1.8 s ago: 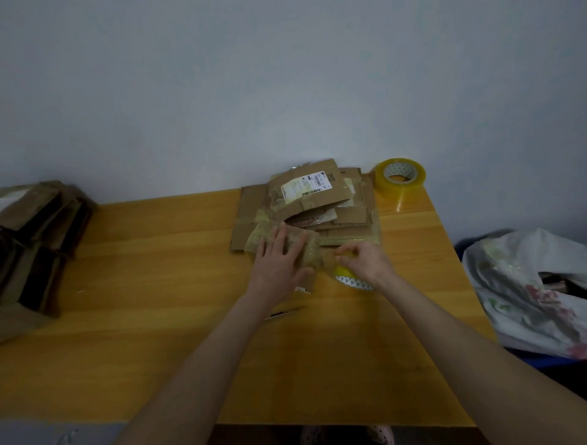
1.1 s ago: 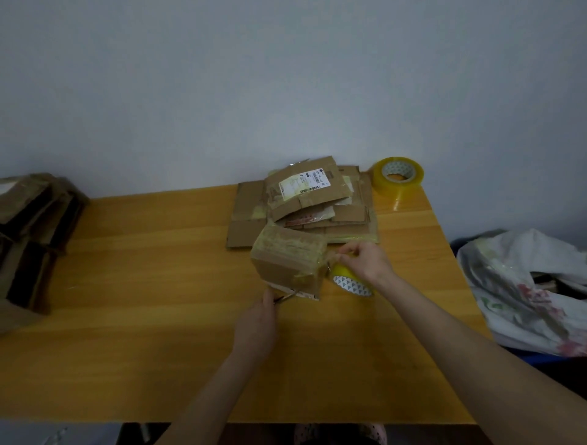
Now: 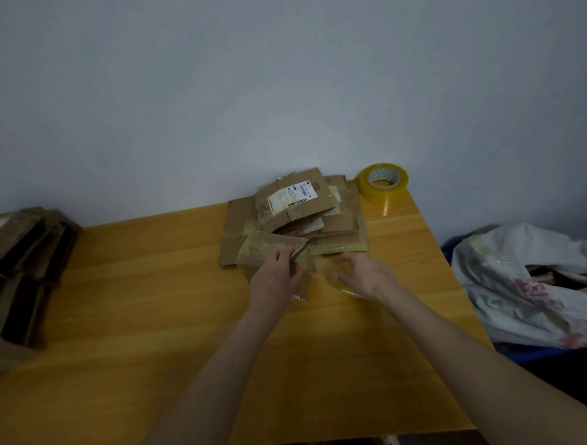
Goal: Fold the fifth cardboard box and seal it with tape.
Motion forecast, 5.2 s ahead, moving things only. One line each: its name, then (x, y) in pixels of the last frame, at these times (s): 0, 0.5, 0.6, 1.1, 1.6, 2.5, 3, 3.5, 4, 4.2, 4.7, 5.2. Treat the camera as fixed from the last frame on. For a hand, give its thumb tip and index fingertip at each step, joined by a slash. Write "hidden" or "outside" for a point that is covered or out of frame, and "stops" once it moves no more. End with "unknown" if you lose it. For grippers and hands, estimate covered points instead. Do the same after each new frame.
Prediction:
small taped cardboard box: (273, 261) (274, 262) (274, 262) (274, 262) (274, 262) (274, 262) (274, 262) (271, 265) (270, 266) (269, 268) (265, 278) (245, 235)
thin yellow tape roll: (353, 283) (359, 292) (360, 292) (358, 286) (361, 299) (352, 273) (350, 263) (364, 285) (377, 318) stops
slim metal utility knife: (295, 254) (309, 264) (309, 266) hidden hidden (304, 321) stops
left hand: (303, 264)/(292, 243) (294, 283)/(306, 253) (295, 281)/(307, 254) (300, 277)/(310, 268) (305, 285)/(315, 271) (325, 237)/(328, 225) (337, 234)/(336, 237) (249, 243)/(241, 225) (262, 249)/(251, 250) (249, 250)/(254, 259) (242, 261)/(251, 268) (234, 244)/(221, 231)
right hand: (334, 270)/(334, 259) (336, 257)/(338, 263) (337, 258)/(338, 264) (338, 256)/(337, 261) (337, 264)/(339, 272) (346, 246)/(346, 247) (340, 250)/(342, 237) (323, 263)/(330, 241) (291, 250)/(310, 246) (303, 244)/(298, 260) (296, 251)/(298, 265) (285, 241)/(288, 223)

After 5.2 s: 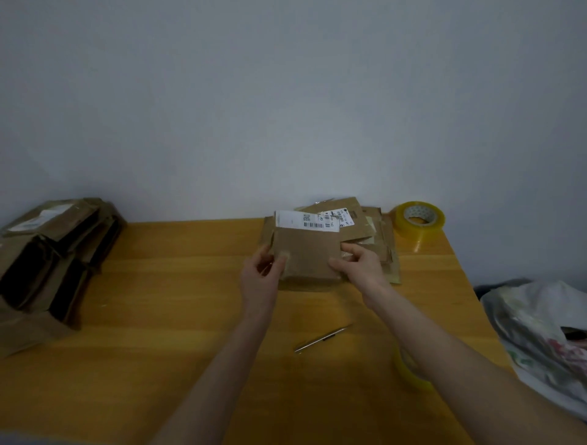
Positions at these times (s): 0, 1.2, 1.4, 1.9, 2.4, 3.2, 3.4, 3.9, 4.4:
small taped cardboard box: (307, 248) (312, 286) (315, 283) (322, 289) (321, 294) stops
thin yellow tape roll: (417, 367) (417, 367) (417, 367) (417, 367) (429, 353) (403, 296) (399, 282) (379, 273) (390, 275)
left hand: (283, 256)/(270, 242) (304, 283)/(299, 268) (305, 277)/(298, 261) (309, 286)/(299, 267) (365, 307)/(370, 290) (353, 264)/(352, 262) (374, 281)/(362, 261) (355, 253)/(354, 237) (372, 262)/(367, 242)
right hand: (329, 260)/(333, 245) (322, 277)/(332, 284) (323, 276)/(332, 278) (335, 280)/(339, 280) (396, 363)/(411, 373) (380, 267)/(374, 278) (388, 245)/(380, 255) (376, 243)/(370, 254) (384, 247)/(383, 253)

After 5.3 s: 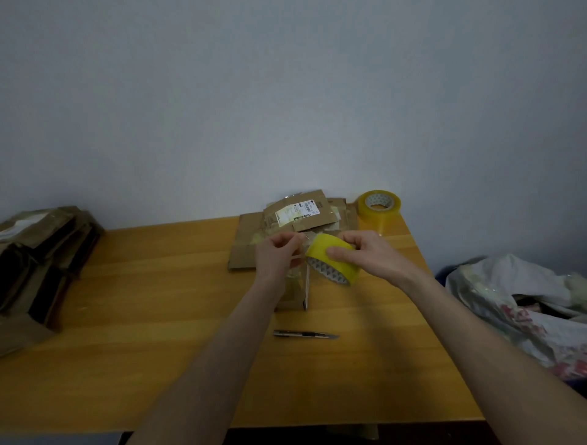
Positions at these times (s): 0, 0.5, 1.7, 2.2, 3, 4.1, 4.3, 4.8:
small taped cardboard box: (293, 280) (293, 280) (293, 280) (293, 280) (283, 264) stops
thin yellow tape roll: (333, 259) (318, 275) (327, 280) (319, 283) (330, 278) (342, 287) (342, 288) (338, 291)
slim metal utility knife: (305, 335) (305, 335) (305, 335) (305, 335) (305, 335) (308, 339) (305, 328) (306, 286)
left hand: (302, 236)/(302, 239) (267, 260)/(269, 266) (246, 278)/(249, 279) (251, 280)/(247, 275) (294, 275)/(288, 258) (311, 333)/(311, 324) (296, 325)/(296, 321) (293, 299)/(300, 278)
right hand: (324, 249)/(328, 254) (309, 271)/(326, 277) (310, 268)/(318, 260) (302, 272)/(312, 266) (319, 277)/(325, 267) (324, 276)/(326, 272) stops

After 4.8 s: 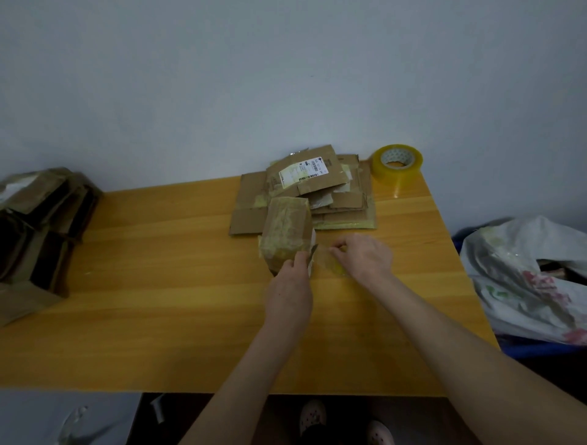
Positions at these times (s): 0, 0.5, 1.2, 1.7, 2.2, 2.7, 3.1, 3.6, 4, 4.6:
thin yellow tape roll: (346, 261) (343, 260) (363, 266) (368, 254) (357, 247) (369, 262) stops
slim metal utility knife: (311, 257) (313, 253) (313, 289) (299, 300) stops
left hand: (295, 273)/(304, 249) (299, 265)/(306, 251) (310, 285)/(316, 274) (350, 235)/(351, 225) (339, 228)/(341, 226) (260, 253)/(259, 232) (276, 249)/(264, 225) (271, 250)/(258, 222) (264, 250)/(257, 224) (276, 245)/(265, 223)
right hand: (331, 242)/(332, 243) (326, 240)/(326, 244) (351, 231)/(352, 236) (357, 240)/(357, 235) (354, 241)/(353, 225) (329, 252)/(328, 236) (296, 249)/(304, 224) (295, 250)/(304, 236) (303, 251)/(303, 240) (290, 247)/(307, 245)

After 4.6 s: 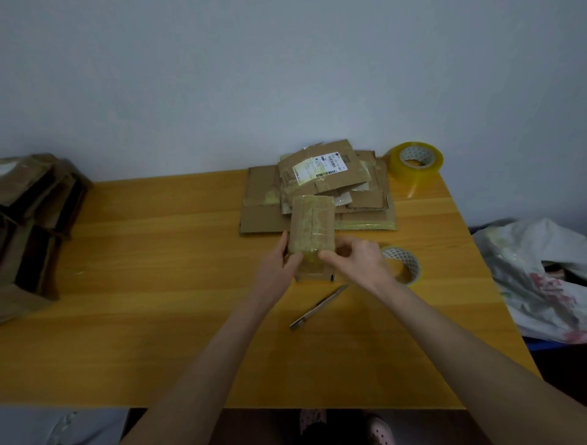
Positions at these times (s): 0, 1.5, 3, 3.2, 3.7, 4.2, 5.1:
small taped cardboard box: (312, 236) (311, 220) (313, 238) stops
thin yellow tape roll: (397, 267) (397, 267) (393, 212) (388, 200) (409, 228) (406, 246) (366, 249)
left hand: (302, 250)/(288, 225) (301, 229)/(290, 226) (346, 205)/(325, 170) (364, 184)/(362, 177) (326, 205)/(327, 213) (290, 237)/(294, 248) (280, 245)/(282, 251)
right hand: (318, 252)/(332, 248) (316, 224)/(327, 226) (400, 216)/(392, 208) (396, 196)/(385, 187) (389, 225)/(410, 234) (380, 245)/(391, 245) (354, 242)/(357, 234)

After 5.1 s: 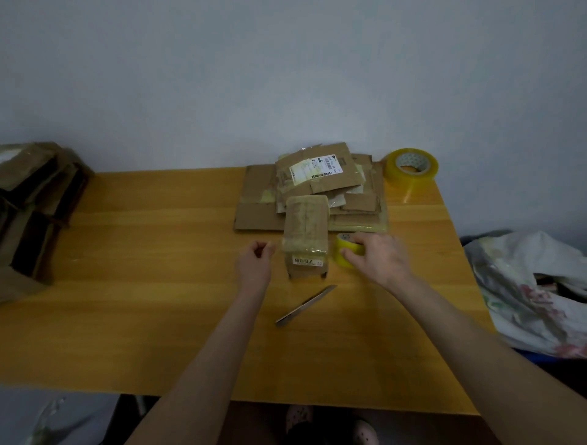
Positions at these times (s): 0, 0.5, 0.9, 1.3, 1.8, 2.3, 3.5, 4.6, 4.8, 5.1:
thin yellow tape roll: (353, 250) (337, 254) (344, 260) (352, 255) (375, 261) (374, 266) (372, 268) (367, 272) (369, 269) (385, 271)
slim metal utility knife: (305, 306) (305, 306) (305, 306) (305, 306) (305, 306) (305, 306) (338, 269) (343, 325) stops
left hand: (270, 242)/(271, 248) (260, 238)/(261, 223) (295, 261)/(314, 234) (289, 265)/(314, 234) (288, 264)/(314, 237) (305, 267)/(316, 253) (312, 277)/(322, 262) (321, 282)/(328, 270) (328, 256)/(330, 230) (323, 258)/(323, 232)
right hand: (341, 242)/(346, 235) (324, 244)/(331, 244) (340, 268)/(346, 268) (343, 261)/(350, 250) (359, 258)/(363, 240) (361, 255)/(356, 235) (352, 251)/(351, 247) (356, 251)/(357, 252) (357, 251)/(357, 251) (377, 247)/(379, 249)

